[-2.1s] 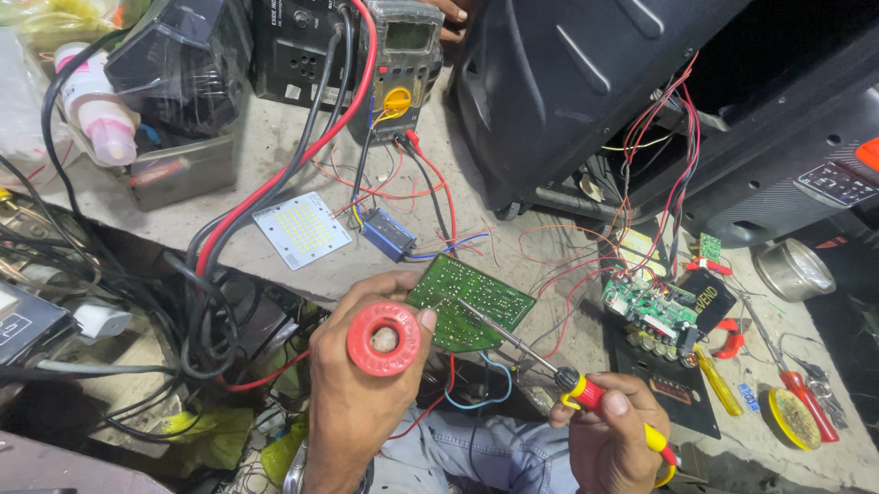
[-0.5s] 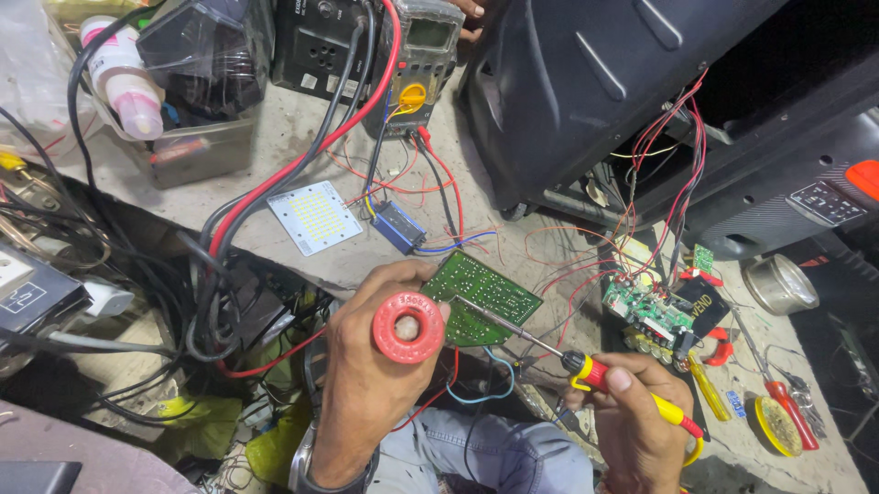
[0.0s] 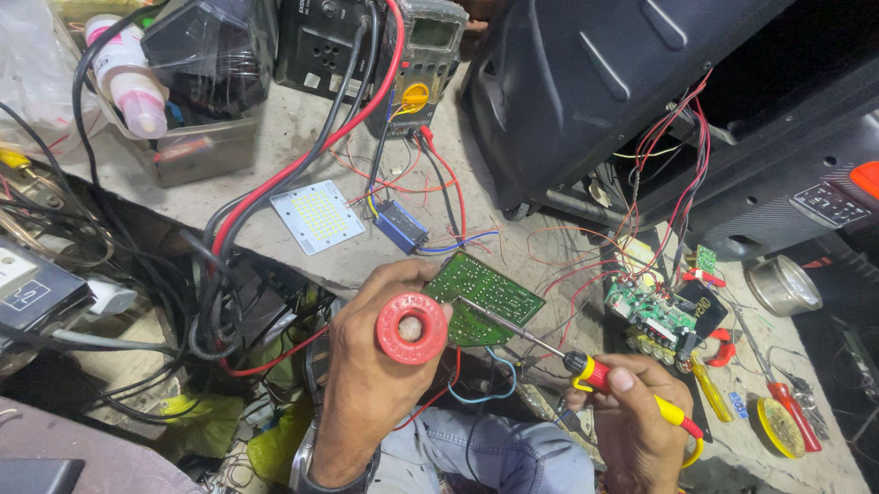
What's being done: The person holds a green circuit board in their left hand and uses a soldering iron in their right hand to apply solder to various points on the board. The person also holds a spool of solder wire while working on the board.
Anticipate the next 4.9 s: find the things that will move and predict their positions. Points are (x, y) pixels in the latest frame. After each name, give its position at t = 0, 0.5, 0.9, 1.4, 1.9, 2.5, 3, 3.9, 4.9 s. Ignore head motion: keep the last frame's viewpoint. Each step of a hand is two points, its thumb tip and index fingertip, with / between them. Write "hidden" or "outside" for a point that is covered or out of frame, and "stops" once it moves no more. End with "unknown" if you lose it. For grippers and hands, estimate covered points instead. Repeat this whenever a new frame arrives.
red and yellow soldering iron: (591, 370) (590, 371) (588, 371) (585, 373) (582, 376) (579, 378) (597, 389) (574, 377) (569, 375)
red solder wire spool: (411, 329) (415, 327) (405, 327) (399, 326) (394, 326) (388, 327) stops
left hand: (450, 312)/(433, 300) (451, 313)/(434, 302) (447, 310)/(429, 301) (443, 310)/(423, 282) (442, 307)/(423, 280) (439, 306)/(422, 299) (437, 304)/(422, 290) (436, 301)/(420, 292) (438, 302)/(422, 297)
right hand: (623, 376)/(603, 361) (623, 377)/(603, 361) (620, 376)/(601, 361) (618, 379)/(600, 362) (616, 381)/(598, 364) (612, 386)/(596, 368) (636, 405)/(613, 380) (605, 388)/(592, 367) (599, 385)/(584, 365)

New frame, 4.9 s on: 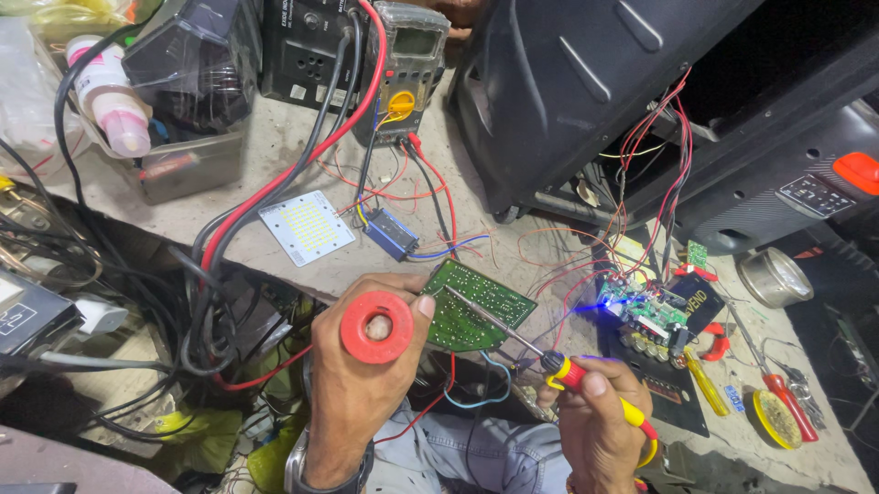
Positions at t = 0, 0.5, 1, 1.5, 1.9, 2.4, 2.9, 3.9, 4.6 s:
red and yellow soldering iron: (567, 372) (569, 374) (570, 374) (570, 374) (571, 377) (570, 376) (592, 380) (573, 386) (579, 374)
right hand: (597, 381)/(581, 362) (597, 384)/(584, 364) (597, 385)/(584, 364) (597, 385)/(583, 364) (599, 387)/(584, 366) (599, 386)/(584, 366) (623, 392)/(606, 370) (591, 406)/(590, 381) (607, 386)/(594, 364)

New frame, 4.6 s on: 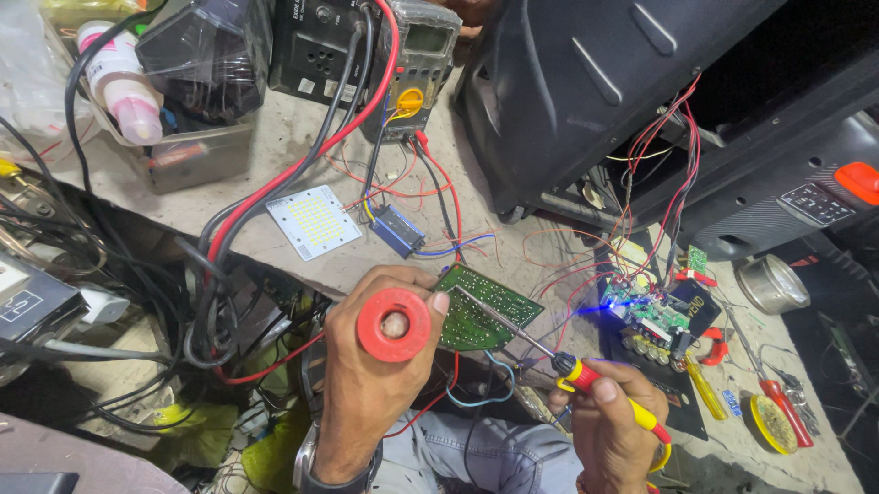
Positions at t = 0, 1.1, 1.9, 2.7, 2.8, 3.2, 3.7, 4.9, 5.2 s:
red and yellow soldering iron: (580, 375) (579, 376) (594, 384) (591, 387) (591, 388) (588, 386) (590, 390) (552, 394) (553, 394)
red solder wire spool: (393, 325) (390, 324) (373, 318) (362, 308) stops
left hand: (445, 300)/(426, 299) (444, 301)/(427, 302) (431, 303)/(422, 299) (421, 303)/(425, 297) (411, 301)/(414, 304) (408, 299)/(408, 300) (406, 298)/(405, 299) (409, 310)/(410, 312) (410, 310)/(411, 309)
right hand: (607, 386)/(594, 365) (605, 388)/(594, 368) (626, 398)/(613, 376) (621, 401)/(607, 379) (621, 401)/(607, 380) (620, 402)/(606, 379) (621, 404)/(606, 381) (579, 409)/(567, 386) (581, 407)/(569, 385)

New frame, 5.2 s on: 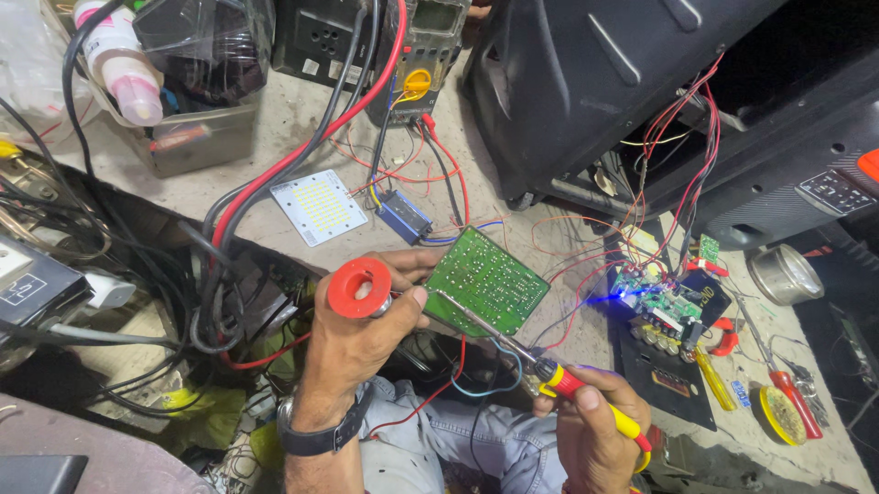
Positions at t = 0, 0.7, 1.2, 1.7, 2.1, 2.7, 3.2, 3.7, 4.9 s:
red and yellow soldering iron: (560, 380) (563, 369) (565, 367) (566, 370) (567, 372) (564, 377) (586, 375) (590, 386) (591, 411)
red solder wire spool: (361, 290) (366, 288) (367, 287) (371, 288) (373, 288) (375, 288) (370, 289) (365, 300) (367, 332)
left hand: (417, 293)/(418, 293) (421, 292)/(428, 277) (421, 290)/(431, 278) (425, 292)/(433, 265) (425, 294)/(434, 265) (425, 294)/(435, 265) (422, 294)/(430, 282) (424, 304)/(417, 305) (432, 325)/(418, 321)
right hand: (588, 393)/(577, 371) (595, 378)/(572, 361) (592, 380)/(578, 360) (593, 382)/(579, 361) (592, 383)/(579, 363) (589, 391)/(579, 368) (618, 389)/(603, 367) (621, 402)/(606, 378) (622, 426)/(608, 402)

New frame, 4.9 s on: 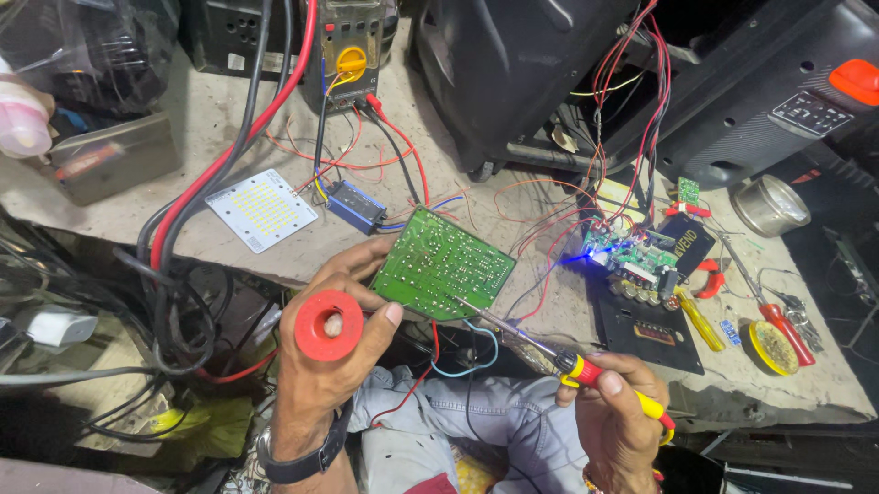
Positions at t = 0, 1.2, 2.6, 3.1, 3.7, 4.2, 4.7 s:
green circuit board: (442, 265) (438, 274) (435, 278) stops
red and yellow soldering iron: (581, 369) (562, 379) (557, 378) stops
red solder wire spool: (330, 325) (340, 342) (331, 341) stops
right hand: (613, 380)/(597, 359) (594, 391)/(578, 370) (587, 391)/(572, 368) (587, 391)/(572, 368) (586, 395)/(570, 372) stops

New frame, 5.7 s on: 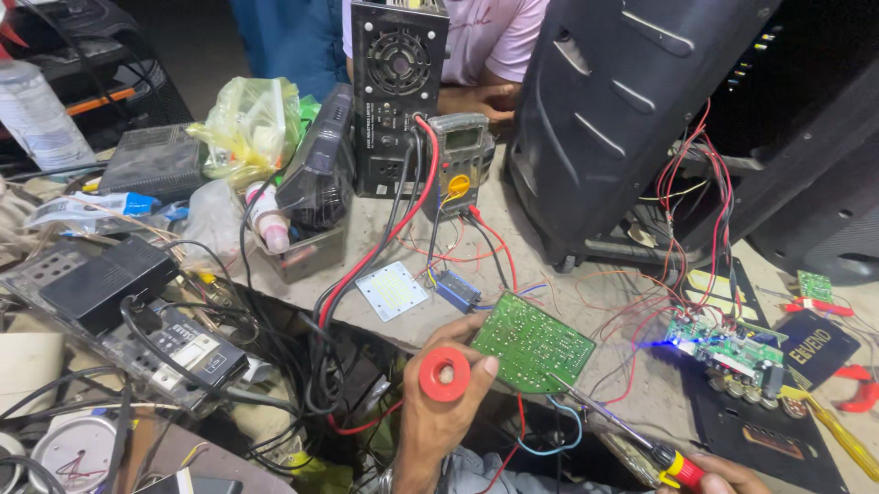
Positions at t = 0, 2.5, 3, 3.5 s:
green circuit board: (532, 343) (464, 317) (434, 317) (403, 316)
red and yellow soldering iron: (680, 469) hidden outside outside
red solder wire spool: (444, 373) (411, 364) hidden hidden
left hand: (492, 364)/(486, 361) (463, 351)/(457, 349) unknown

